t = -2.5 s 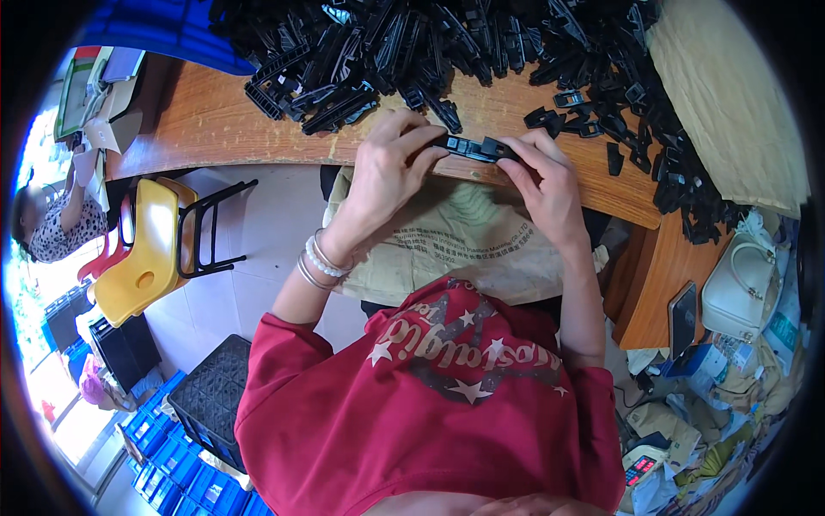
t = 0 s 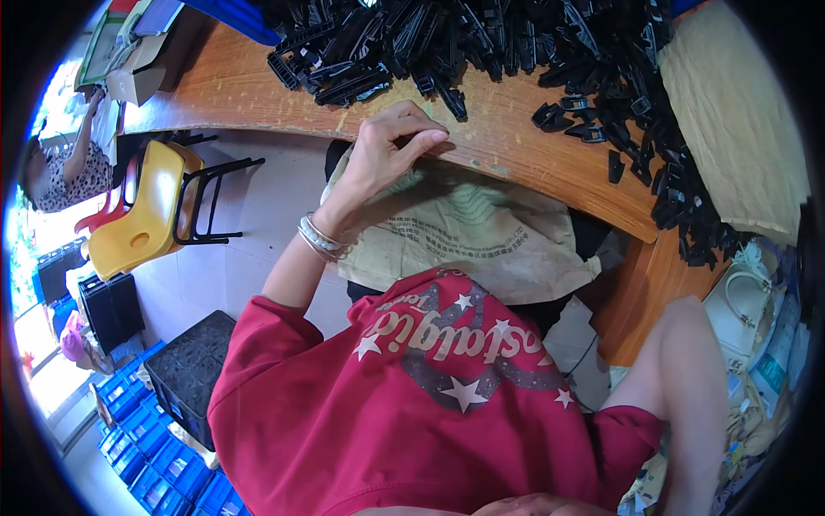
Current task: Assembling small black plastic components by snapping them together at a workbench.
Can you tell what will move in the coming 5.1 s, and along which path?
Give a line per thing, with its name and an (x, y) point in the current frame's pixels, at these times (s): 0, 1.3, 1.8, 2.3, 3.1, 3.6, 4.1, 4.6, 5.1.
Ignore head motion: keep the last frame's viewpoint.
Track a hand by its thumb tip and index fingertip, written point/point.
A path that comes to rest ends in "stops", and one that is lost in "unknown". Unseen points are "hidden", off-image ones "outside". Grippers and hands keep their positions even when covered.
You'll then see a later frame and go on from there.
long black plastic clip body: hidden (453, 123) (453, 123) (453, 123) (467, 138) (465, 138) (463, 158) hidden hidden
small black plastic cap: hidden hidden hidden hidden (496, 142) (488, 136) (486, 166) hidden hidden
long black plastic clip body: hidden hidden hidden hidden (392, 92) (392, 92) (392, 92) (428, 110) (458, 113)
small black plastic cap: hidden hidden hidden hidden hidden hidden hidden (498, 99) (508, 122)
left hand: (435, 138)/(436, 134) (462, 148)/(450, 145) (460, 151)/(448, 145) (461, 149)/(454, 143) (445, 142)/(445, 123) (447, 143)/(448, 129) (447, 152)/(447, 130) (432, 129)/(436, 104) (463, 134)/(457, 110)

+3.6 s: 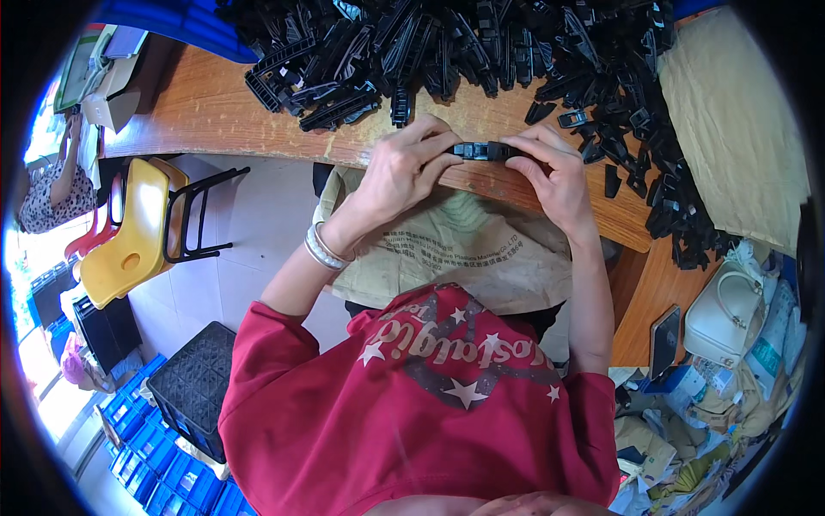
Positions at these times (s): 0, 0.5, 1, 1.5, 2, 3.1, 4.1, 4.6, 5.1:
long black plastic clip body: (472, 151) (470, 172) hidden hidden hidden hidden hidden hidden hidden
small black plastic cap: (499, 151) (497, 183) hidden hidden hidden hidden hidden hidden hidden
long black plastic clip body: (401, 106) (401, 106) (441, 125) (475, 130) (470, 108) (472, 143) hidden hidden hidden
small black plastic cap: hidden hidden (509, 111) (521, 137) (535, 140) (493, 143) hidden hidden hidden
long black plastic clip body: hidden hidden hidden hidden hidden hidden hidden (464, 140) (476, 157)
small black plastic cap: hidden hidden hidden hidden hidden hidden (533, 141) (515, 149) (521, 158)
left hand: (456, 159)/(458, 144) (456, 169)/(457, 145) (438, 142)/(448, 117) (476, 151)/(473, 127) (482, 154)/(481, 144) (463, 146)/(466, 134) (430, 113)/(426, 91) (442, 148)/(442, 140) (451, 168)/(459, 151)
right hand: (509, 163)/(507, 140) (509, 174)/(506, 158) (528, 122)/(514, 101) (520, 147)/(525, 126) (531, 152)/(540, 133) (507, 149)/(502, 129) (542, 147)/(540, 133) (511, 161)/(512, 137) (517, 174)/(522, 148)

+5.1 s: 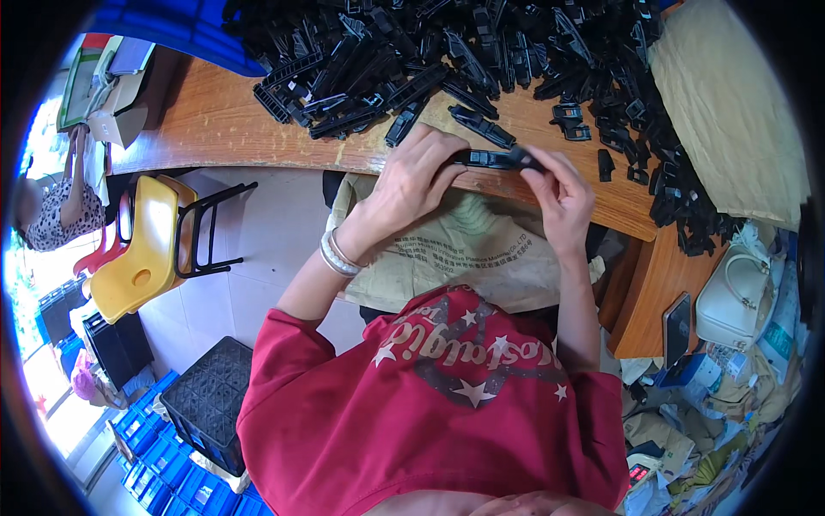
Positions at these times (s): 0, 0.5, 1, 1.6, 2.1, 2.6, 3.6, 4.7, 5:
long black plastic clip body: (482, 159) (484, 160) (467, 229) hidden hidden hidden hidden hidden hidden
long black plastic clip body: (482, 126) (482, 126) (463, 118) (491, 162) (482, 168) hidden hidden hidden hidden
small black plastic cap: hidden hidden (571, 129) (538, 164) (502, 172) hidden hidden hidden hidden
long black plastic clip body: (405, 121) (405, 121) (405, 121) (405, 121) (405, 121) (449, 131) (489, 165) (485, 165) (444, 222)
small black plastic cap: hidden hidden hidden (551, 120) (551, 120) (546, 126) (515, 189) (502, 179) hidden
left hand: (458, 171)/(465, 154) (461, 166)/(467, 150) (467, 142)/(477, 113) (466, 162)/(470, 150) (473, 178)/(472, 158) (439, 155)/(437, 144) (475, 162)/(480, 143) (480, 173)/(484, 154) (478, 123)/(480, 101)
right hand: (522, 173)/(525, 147) (522, 169)/(519, 149) (575, 143)/(577, 131) (539, 180)/(547, 163) (514, 184)/(516, 168) (542, 136)/(547, 126) (511, 203)/(524, 180) (501, 194)/(511, 177) (594, 153)/(610, 147)

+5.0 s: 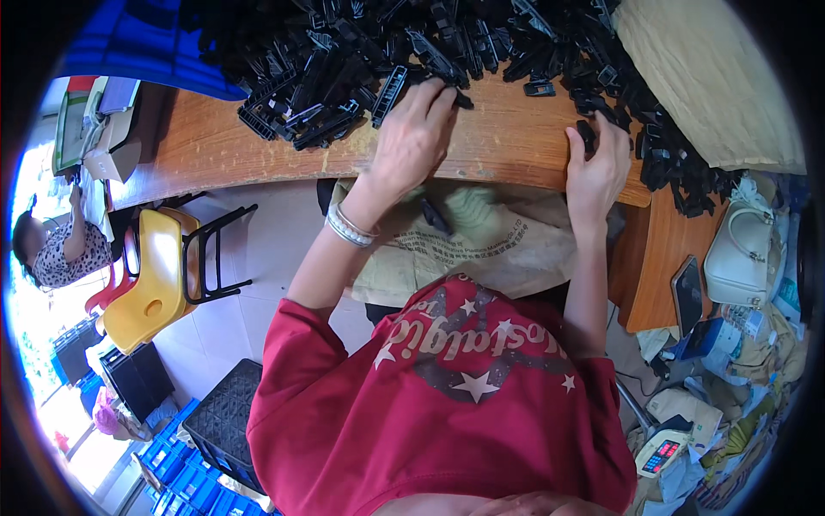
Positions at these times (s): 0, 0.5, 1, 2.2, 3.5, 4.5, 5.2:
long black plastic clip body: (449, 93) (471, 146) (467, 150) hidden hidden hidden hidden
small black plastic cap: (586, 137) (529, 131) (490, 151) hidden hidden hidden hidden
long black plastic clip body: hidden hidden hidden hidden (461, 134) (479, 164) hidden
small black plastic cap: hidden hidden hidden hidden (510, 121) (498, 168) hidden
left hand: (454, 114)/(452, 92) (452, 156)/(454, 140) (457, 160)/(463, 139) (426, 132)/(427, 114) (439, 136)/(447, 116) (468, 145)/(460, 119) (459, 152)/(474, 125)
right hand: (574, 127)/(590, 118) (538, 142)/(542, 128) (495, 161)/(491, 143) (483, 131)/(481, 111) (509, 130)/(512, 119) (503, 165)/(501, 148) (560, 132)/(565, 113)

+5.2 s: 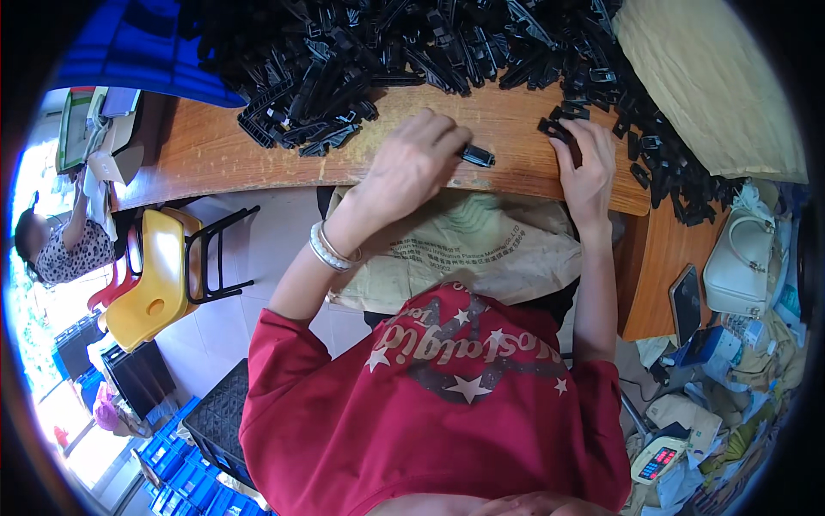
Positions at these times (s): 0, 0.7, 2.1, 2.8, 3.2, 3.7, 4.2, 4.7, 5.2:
long black plastic clip body: (472, 155) (465, 147) (472, 152) (473, 154) (467, 215) hidden hidden hidden hidden
small black plastic cap: (554, 129) (499, 138) (496, 161) (491, 160) (483, 209) hidden hidden hidden hidden
long black plastic clip body: hidden hidden hidden hidden (432, 70) (459, 133) (459, 141) (467, 168) hidden
small black plastic cap: hidden hidden hidden hidden hidden (532, 113) (494, 143) (486, 167) hidden
left hand: (454, 162)/(468, 134) (450, 153)/(450, 134) (456, 156)/(460, 141) (461, 157)/(471, 141) (450, 100)/(440, 84) (466, 144)/(443, 125) (441, 147)/(441, 129) (454, 171)/(444, 138) (351, 135)/(307, 82)
right hand: (556, 139)/(562, 120) (511, 139)/(499, 118) (502, 177)/(509, 158) (496, 171)/(496, 150) (514, 186)/(507, 169) (532, 120)/(532, 103) (500, 155)/(495, 134) (490, 179)/(484, 157) (575, 114)/(576, 107)

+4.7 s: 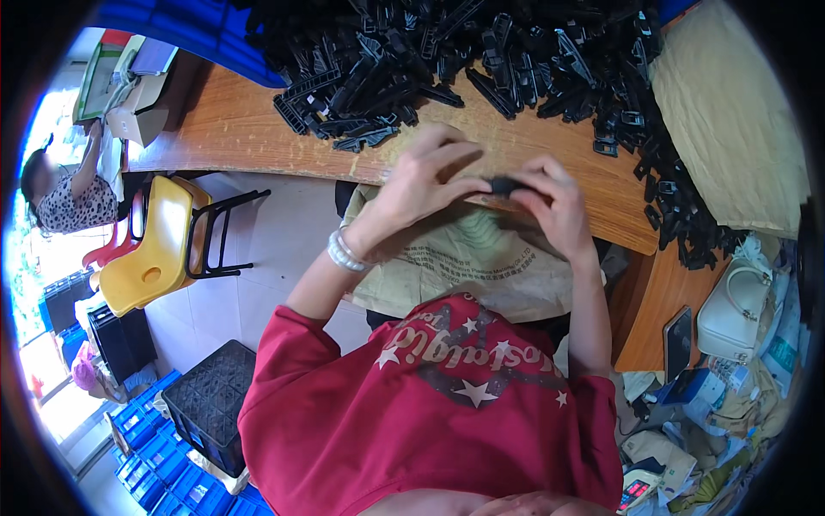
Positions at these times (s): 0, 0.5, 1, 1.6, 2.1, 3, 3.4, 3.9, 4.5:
small black plastic cap: hidden hidden hidden hidden hidden hidden (449, 169) (455, 165) (499, 170)
left hand: (482, 186)/(477, 153) (385, 134)/(351, 74) (396, 104)/(346, 57) (419, 79)/(377, 47) (328, 93)/(273, 82) (375, 99)/(344, 69) (428, 112)/(429, 85) (401, 176)/(407, 158) (443, 194)/(454, 171)
right hand: (513, 199)/(511, 177) (600, 149)/(603, 142) (404, 180)/(386, 166) (396, 167)/(380, 157) (403, 179)/(385, 170) (425, 185)/(415, 172) (459, 183)/(455, 163) (459, 178)/(461, 156) (504, 183)/(507, 161)

